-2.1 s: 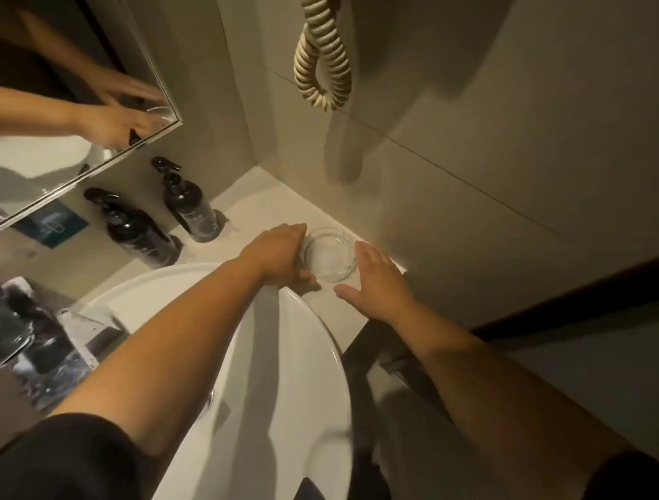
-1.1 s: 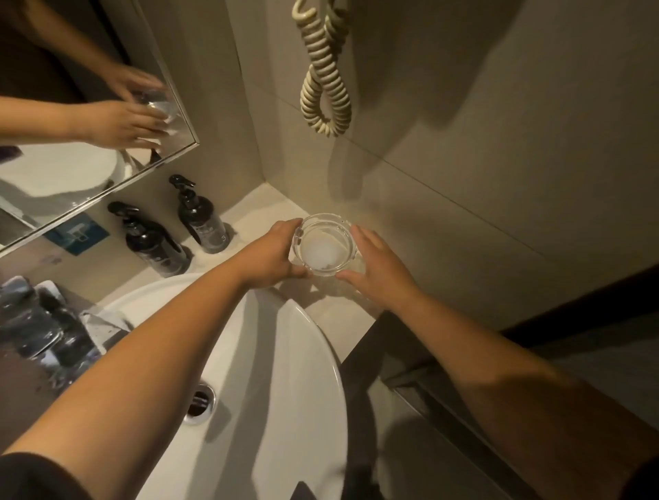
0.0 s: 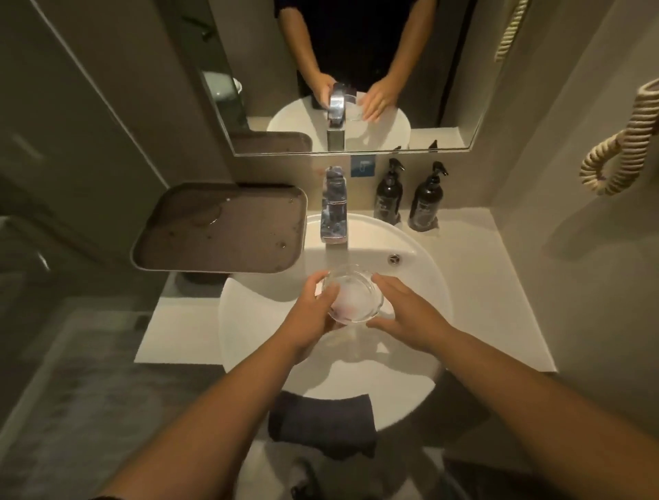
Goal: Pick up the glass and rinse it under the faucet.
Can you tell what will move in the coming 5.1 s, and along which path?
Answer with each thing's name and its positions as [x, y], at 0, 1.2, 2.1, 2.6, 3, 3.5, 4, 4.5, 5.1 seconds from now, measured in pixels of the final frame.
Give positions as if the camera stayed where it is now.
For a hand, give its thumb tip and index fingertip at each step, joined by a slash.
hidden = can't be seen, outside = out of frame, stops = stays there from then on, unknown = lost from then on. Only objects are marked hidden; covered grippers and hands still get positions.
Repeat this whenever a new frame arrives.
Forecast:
clear round glass dish: [351, 296] [330, 281] [330, 281] [337, 283] [338, 293] [336, 285] [335, 288] [330, 288] [331, 283]
left hand: [339, 282]/[334, 273] [306, 267]/[314, 265] [307, 269]/[317, 266] [344, 316]/[346, 289] [319, 332]/[334, 312] [323, 319]/[333, 309] [321, 313]/[322, 308] [332, 283]/[325, 292] [308, 262]/[328, 276]
right hand: [363, 321]/[366, 273] [326, 189]/[318, 182] [340, 193]/[350, 165] [361, 287]/[349, 299] [362, 279]/[354, 284] [353, 278]/[343, 261] [345, 283]/[332, 260] [328, 259]/[328, 270] [330, 255]/[327, 269]

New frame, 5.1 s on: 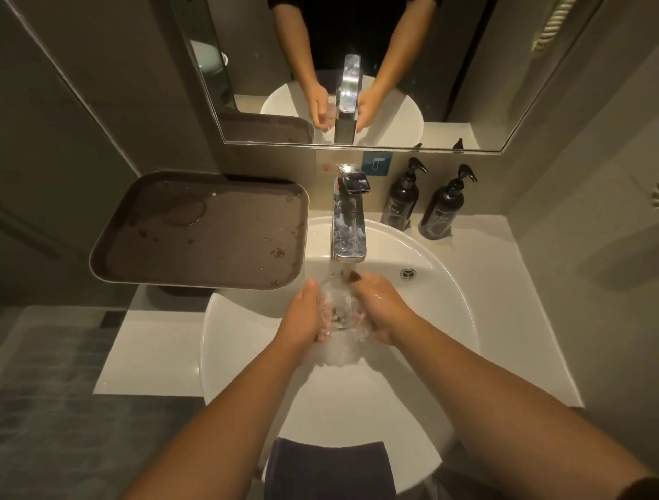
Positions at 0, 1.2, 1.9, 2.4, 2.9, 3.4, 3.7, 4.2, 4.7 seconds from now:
clear round glass dish: [339, 305] [341, 308] [341, 307] [342, 304] [336, 309] [328, 319] [333, 319] [331, 333] [317, 343]
left hand: [311, 278]/[335, 295] [321, 285]/[331, 296] [309, 280]/[338, 286] [298, 279]/[333, 287] [297, 282]/[322, 293] [295, 281]/[320, 301] [296, 284]/[315, 311] [309, 314]/[322, 309] [277, 319]/[295, 309]
right hand: [338, 271]/[334, 286] [365, 297]/[359, 300] [367, 274]/[357, 289] [368, 198]/[347, 149] [369, 221]/[338, 176] [348, 311]/[339, 320] [349, 315]/[344, 316] [356, 354]/[341, 339] [344, 311]/[333, 325]

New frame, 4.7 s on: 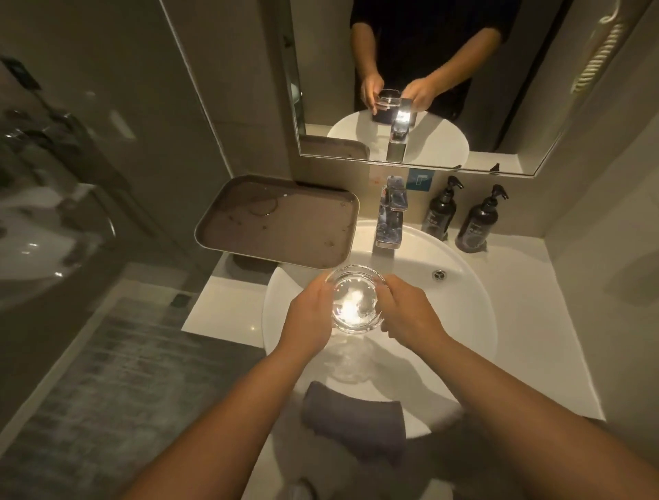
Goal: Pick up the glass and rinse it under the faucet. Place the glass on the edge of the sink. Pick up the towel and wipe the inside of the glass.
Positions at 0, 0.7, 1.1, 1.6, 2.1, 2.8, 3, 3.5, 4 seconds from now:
clear round glass dish: [355, 299] [235, 303] [211, 300] [219, 305] stops
dark purple-gray towel: [355, 422] [355, 422] [355, 422] [355, 422] [355, 422] [355, 422] [355, 422] [355, 422] [342, 418]
left hand: [328, 276]/[342, 275] [207, 294]/[206, 306] [185, 295]/[184, 302] [198, 300]/[194, 304] [202, 298]/[198, 302] [238, 345]/[227, 295] [282, 374]/[272, 311] [339, 457]/[335, 381] [331, 434]/[333, 413]
right hand: [379, 280]/[369, 291] [256, 279]/[265, 294] [232, 290]/[236, 286] [244, 298]/[243, 295] [243, 303]/[245, 296] [291, 335]/[306, 301] [330, 366]/[347, 324] [367, 468]/[376, 406] [344, 444]/[347, 418]

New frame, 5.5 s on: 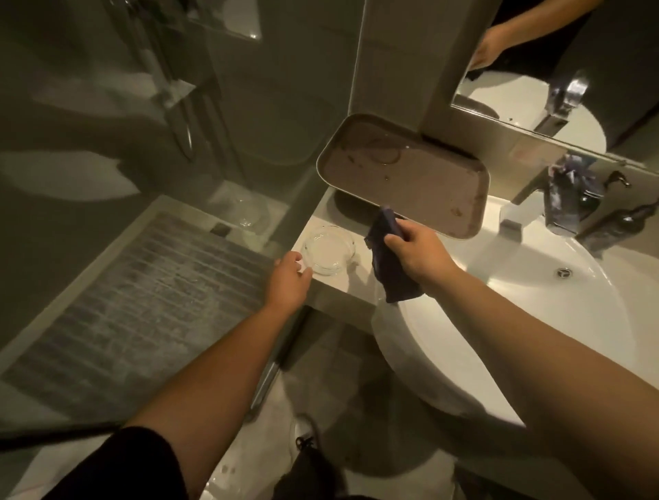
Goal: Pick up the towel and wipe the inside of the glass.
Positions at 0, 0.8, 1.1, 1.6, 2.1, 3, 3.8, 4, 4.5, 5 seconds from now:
dark purple-gray towel: [390, 258] [334, 252] [336, 257] [331, 260] [343, 258] [338, 263] [350, 266] [354, 266] [351, 273] [346, 273]
left hand: [308, 269]/[299, 259] [310, 253]/[317, 224] [323, 266]/[321, 226] [324, 268]/[316, 230] [328, 270]/[315, 233] [328, 270]/[312, 234] [328, 271]/[313, 243] [330, 272]/[315, 252] [328, 270]/[313, 243] [327, 271]/[312, 239]
right hand: [388, 234]/[379, 228] [356, 271]/[330, 248] [357, 262]/[329, 252] [340, 264]/[322, 252] [332, 245]/[329, 242] [334, 261]/[327, 260] [327, 233]/[337, 238] [340, 239]/[346, 246] [328, 262]/[328, 263] [318, 245]/[320, 246]

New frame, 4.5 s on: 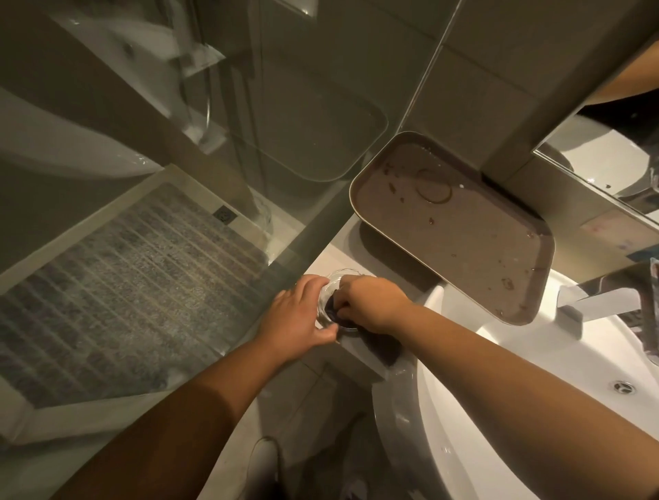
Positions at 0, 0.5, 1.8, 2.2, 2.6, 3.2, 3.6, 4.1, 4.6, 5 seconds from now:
clear round glass dish: [345, 300] [340, 299] [348, 296] [348, 293] [345, 296] [346, 292] [345, 291] [363, 297] [457, 320] [569, 339]
dark purple-gray towel: [362, 327] [356, 325] [361, 319] [362, 317] [359, 325] [399, 335] [399, 332] [421, 343] [494, 346] [577, 364]
left hand: [337, 326]/[325, 283] [335, 323]/[324, 278] [340, 325]/[324, 279] [343, 322]/[326, 277] [343, 327]/[326, 281] [338, 327]/[323, 293] [338, 317]/[333, 312] [353, 310]/[352, 322] [448, 320]/[446, 331] [562, 369]/[552, 376]
right hand: [339, 311]/[337, 311] [330, 287]/[332, 287] [347, 313]/[338, 310] [349, 283]/[351, 279] [341, 297]/[341, 295] [392, 290]/[390, 293] [394, 285]/[392, 290] [422, 286]/[413, 281] [516, 275]/[488, 243] [599, 279]/[558, 295]

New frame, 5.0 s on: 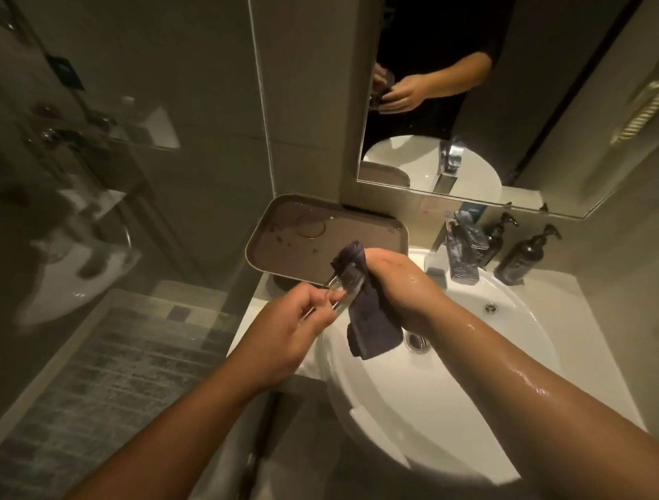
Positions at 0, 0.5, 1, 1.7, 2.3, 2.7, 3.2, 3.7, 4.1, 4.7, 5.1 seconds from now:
clear round glass dish: [336, 293] [364, 285] [380, 281] [402, 263] [405, 239] [408, 254] [412, 243] [413, 256] [411, 238] stops
dark purple-gray towel: [369, 304] [401, 299] [417, 278] [441, 276] [422, 269] [447, 256] [431, 263] [453, 266] [431, 252] [447, 253] [439, 254]
left hand: [332, 309]/[331, 315] [343, 259]/[344, 259] [362, 230]/[372, 252] [385, 227]/[386, 251] [377, 217]/[387, 235] [393, 204]/[396, 229] [376, 210]/[392, 227] [410, 196]/[403, 227] [377, 201]/[394, 220] [394, 192]/[398, 225] [386, 203]/[399, 227]
right hand: [356, 255]/[344, 271] [382, 260]/[376, 260] [378, 233]/[371, 224] [422, 237]/[411, 208] [426, 228]/[427, 219] [415, 218]/[407, 184] [444, 233]/[445, 205] [429, 220]/[416, 196] [444, 230]/[448, 197] [439, 218]/[429, 193] [446, 229]/[441, 199]

